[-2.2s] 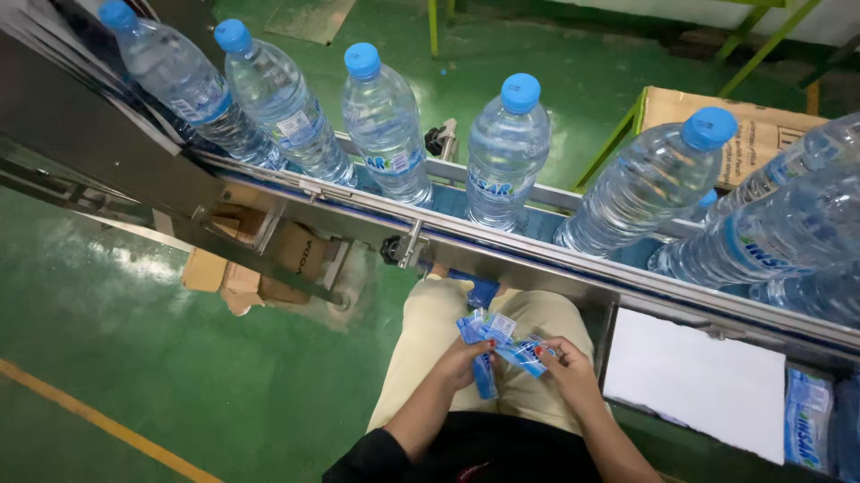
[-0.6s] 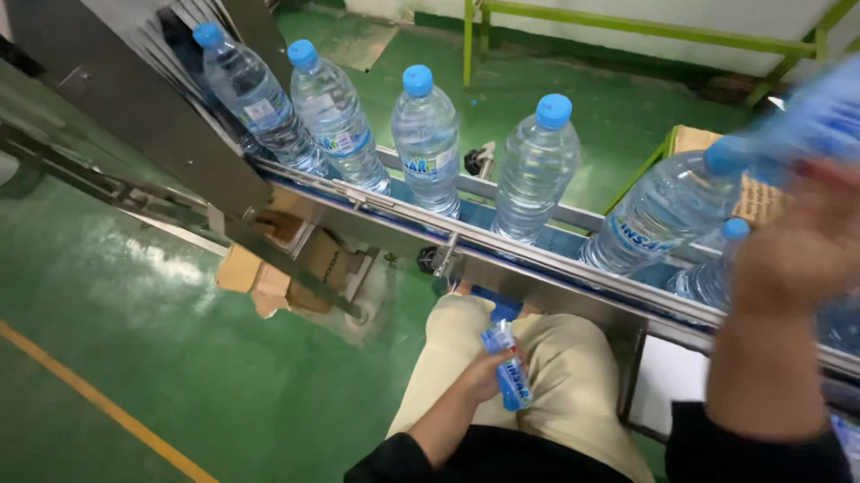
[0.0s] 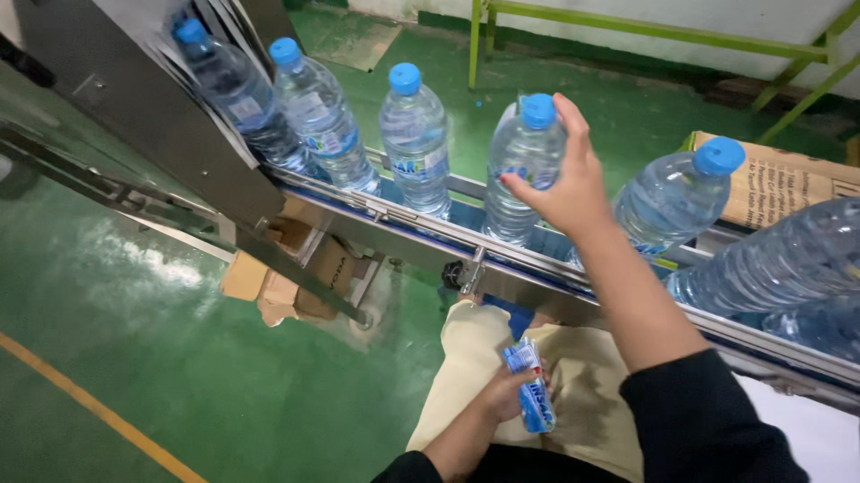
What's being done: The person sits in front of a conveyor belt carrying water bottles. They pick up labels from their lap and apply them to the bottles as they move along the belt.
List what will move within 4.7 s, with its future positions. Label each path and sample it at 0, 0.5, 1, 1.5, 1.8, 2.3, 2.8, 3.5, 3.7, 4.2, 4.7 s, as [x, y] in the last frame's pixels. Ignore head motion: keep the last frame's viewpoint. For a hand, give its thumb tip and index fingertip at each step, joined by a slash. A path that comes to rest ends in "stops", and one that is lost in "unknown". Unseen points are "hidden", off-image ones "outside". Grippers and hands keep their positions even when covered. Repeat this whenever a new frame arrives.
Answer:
stack of blue bottle labels: [531, 385] [530, 383] [528, 386] [519, 380] [520, 382] [527, 383] [519, 382] [478, 355] [498, 367] [490, 373] [476, 370]
blue sleeve label: [527, 168] [500, 160] [500, 160] [500, 160] [500, 160] [500, 160] [500, 160] [500, 160] [500, 160] [500, 160] hidden
blue sleeve label: hidden hidden hidden outside [805, 101] [629, 105] [521, 179] [483, 169] stops
blue sleeve label: hidden hidden hidden hidden hidden hidden hidden hidden [523, 363] outside [707, 209]
left hand: [538, 374]/[544, 363] [540, 378]/[539, 357] [538, 376]/[536, 371] [529, 370]/[531, 358] [530, 373]/[534, 359] [538, 373]/[543, 360] [518, 367]/[525, 355] [493, 342]/[484, 332] [509, 354]/[503, 345] [487, 349]/[489, 341] [476, 347]/[475, 339]
right hand: [505, 180]/[559, 99] [480, 254]/[538, 187] [553, 390]/[551, 387] outside [705, 102]/[705, 96] [600, 111]/[604, 98] [502, 184]/[559, 114] [504, 371]/[512, 345] [536, 376]/[533, 369] [742, 184]/[744, 193] [577, 203]/[668, 141]

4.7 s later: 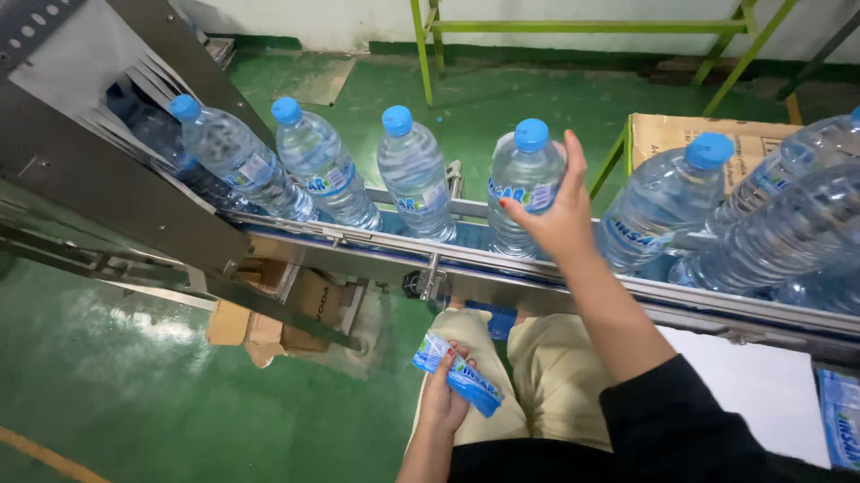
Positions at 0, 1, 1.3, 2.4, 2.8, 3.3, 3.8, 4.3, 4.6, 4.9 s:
stack of blue bottle labels: [457, 376] [478, 371] [476, 379] [473, 380] [475, 377] [490, 384] [486, 382] [473, 376] stops
blue sleeve label: [524, 193] [390, 167] stops
blue sleeve label: hidden hidden [650, 322] [602, 205] [407, 187] stops
blue sleeve label: hidden hidden hidden hidden hidden [535, 367] [597, 345] [674, 166] [618, 204] [580, 215]
left hand: [453, 353]/[453, 346] [486, 354]/[478, 344] [476, 355]/[475, 347] [473, 357]/[473, 350] [481, 360]/[475, 348] [498, 363]/[493, 353] [487, 359]/[487, 355] [476, 355]/[472, 349] stops
right hand: [505, 202]/[570, 134] [512, 368]/[508, 370] [648, 317]/[641, 313] [526, 216]/[605, 145] [519, 270]/[561, 212] [549, 361]/[540, 358] [587, 334]/[584, 337] [636, 181]/[697, 140] [583, 205]/[658, 131] [544, 219]/[640, 137]

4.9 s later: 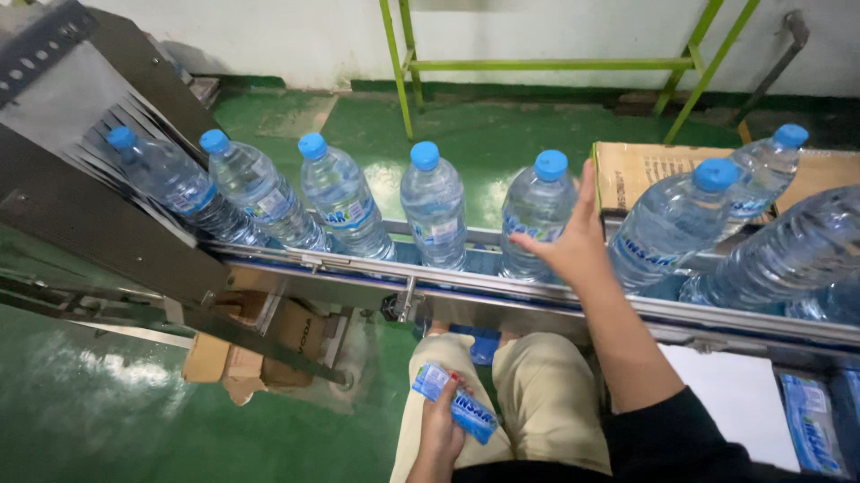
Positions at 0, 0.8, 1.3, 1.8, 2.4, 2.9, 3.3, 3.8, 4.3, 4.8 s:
stack of blue bottle labels: [454, 402] [470, 404] [473, 406] [466, 401] [464, 402] [462, 405] [471, 407] [484, 414] [478, 407] [474, 400]
blue sleeve label: [532, 228] [353, 190] stops
blue sleeve label: hidden hidden [492, 388] [720, 233] [564, 213] [541, 226] [529, 215] stops
blue sleeve label: hidden hidden hidden hidden hidden hidden hidden [533, 385] [732, 158] [621, 215]
left hand: [456, 379]/[452, 372] [479, 383]/[476, 380] [477, 384]/[475, 376] [471, 380]/[467, 370] [465, 377]/[468, 375] [462, 383]/[463, 379] [479, 387]/[475, 382] [485, 393]/[486, 384] [478, 387]/[474, 377] [475, 383]/[473, 372]
right hand: [513, 239]/[594, 161] [491, 402]/[489, 389] [501, 393]/[501, 394] [753, 257]/[735, 274] [565, 231]/[637, 174] [522, 257]/[596, 192] [493, 415]/[496, 392] [553, 384]/[548, 383] [721, 203]/[729, 211] [609, 231]/[699, 169]

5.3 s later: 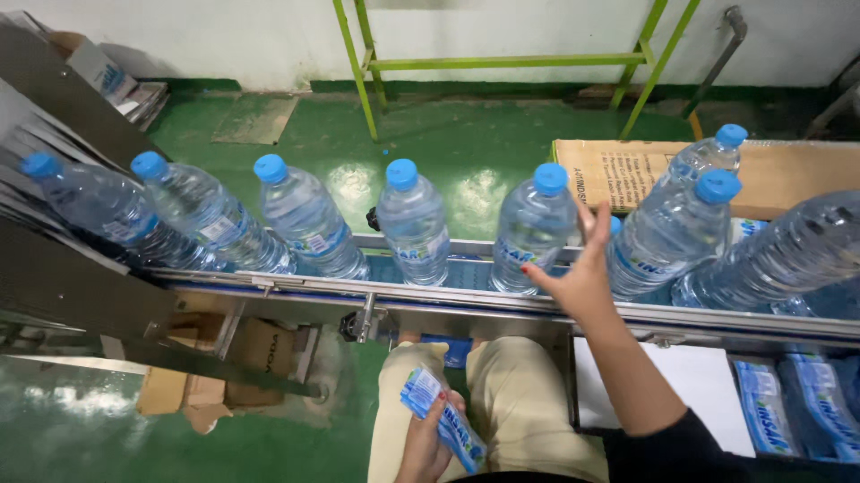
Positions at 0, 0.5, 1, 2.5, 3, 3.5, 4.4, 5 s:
stack of blue bottle labels: [443, 419] [453, 421] [452, 422] [454, 419] [458, 418] [464, 425] stops
blue sleeve label: [527, 252] [348, 216] stops
blue sleeve label: hidden hidden [470, 416] [564, 246] [394, 223] stops
blue sleeve label: hidden hidden hidden hidden hidden [502, 397] [679, 228] [604, 232]
left hand: [442, 398]/[446, 391] [461, 404]/[456, 397] [459, 402]/[452, 394] [459, 409]/[452, 391] [465, 399]/[463, 393] [468, 402]/[465, 396] [459, 404]/[457, 395] [458, 406]/[458, 396]
right hand: [527, 269]/[607, 208] [476, 424]/[476, 416] [489, 402]/[488, 407] [557, 264]/[649, 196] [485, 417]/[489, 415] [507, 396]/[507, 397] [657, 229]/[765, 173] [589, 238]/[704, 203]

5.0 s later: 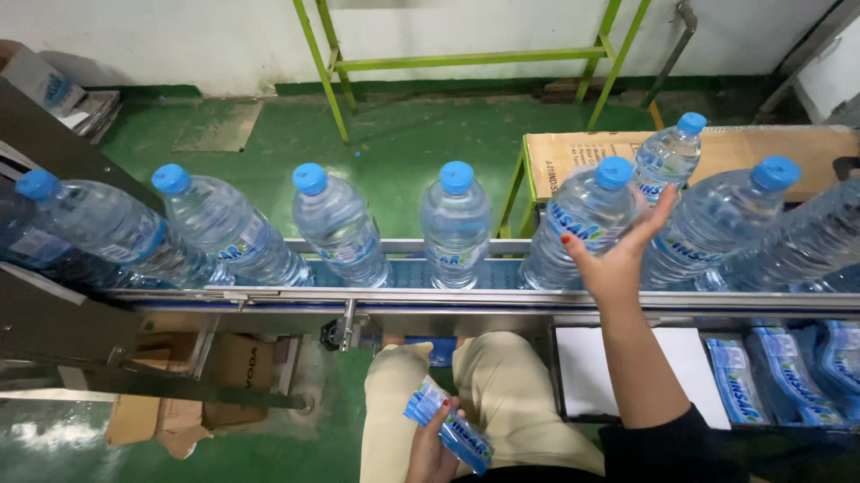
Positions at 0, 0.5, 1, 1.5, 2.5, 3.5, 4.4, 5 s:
blue sleeve label: [580, 228] [538, 243] [136, 258] stops
blue sleeve label: hidden hidden hidden [498, 383] [618, 240] [353, 264] stops
blue sleeve label: hidden hidden hidden hidden hidden hidden [750, 189] [658, 236]
left hand: [446, 404]/[445, 395] [459, 409]/[454, 393] [460, 403]/[454, 396] [452, 403]/[452, 396] [456, 401]/[455, 399] [469, 402]/[462, 400] [458, 405]/[460, 400] [454, 402]/[458, 398]
right hand: [564, 229]/[670, 189] [520, 263]/[592, 190] [472, 439]/[481, 426] [515, 383]/[518, 382] [597, 234]/[679, 172] [486, 425]/[494, 429] [765, 186]/[783, 194] [626, 229]/[747, 194]

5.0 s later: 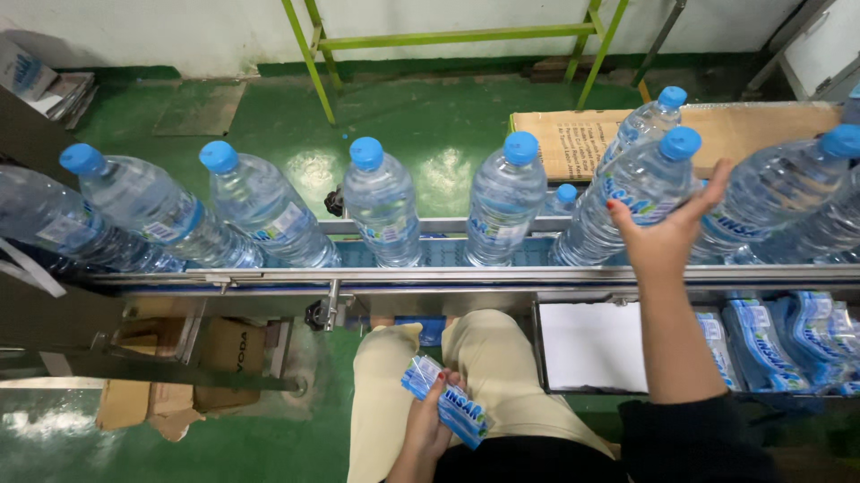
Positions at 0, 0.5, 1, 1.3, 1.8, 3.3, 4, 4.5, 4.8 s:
stack of blue bottle labels: [445, 400] [441, 401] [442, 384] [436, 373] hidden [446, 393] [441, 385] [451, 394] [446, 395]
blue sleeve label: [638, 201] [575, 219] [528, 230] stops
blue sleeve label: hidden hidden hidden [501, 352] hidden [588, 219] [516, 219] stops
blue sleeve label: hidden hidden hidden hidden hidden hidden [460, 385] [496, 351] [724, 243]
left hand: [444, 375]/[448, 372] [440, 379]/[444, 372] [449, 368]/[442, 366] [439, 349]/[435, 346] [373, 233]/[304, 212] [448, 373]/[450, 354] [453, 365]/[447, 359] [455, 368]/[449, 362] [443, 371]/[447, 355]
right hand: [610, 200]/[728, 162] [564, 221]/[660, 174] [478, 370]/[478, 354] [509, 365]/[508, 365] outside [567, 222]/[661, 156] [461, 414]/[470, 377] [521, 351]/[523, 350] [767, 259]/[751, 270]

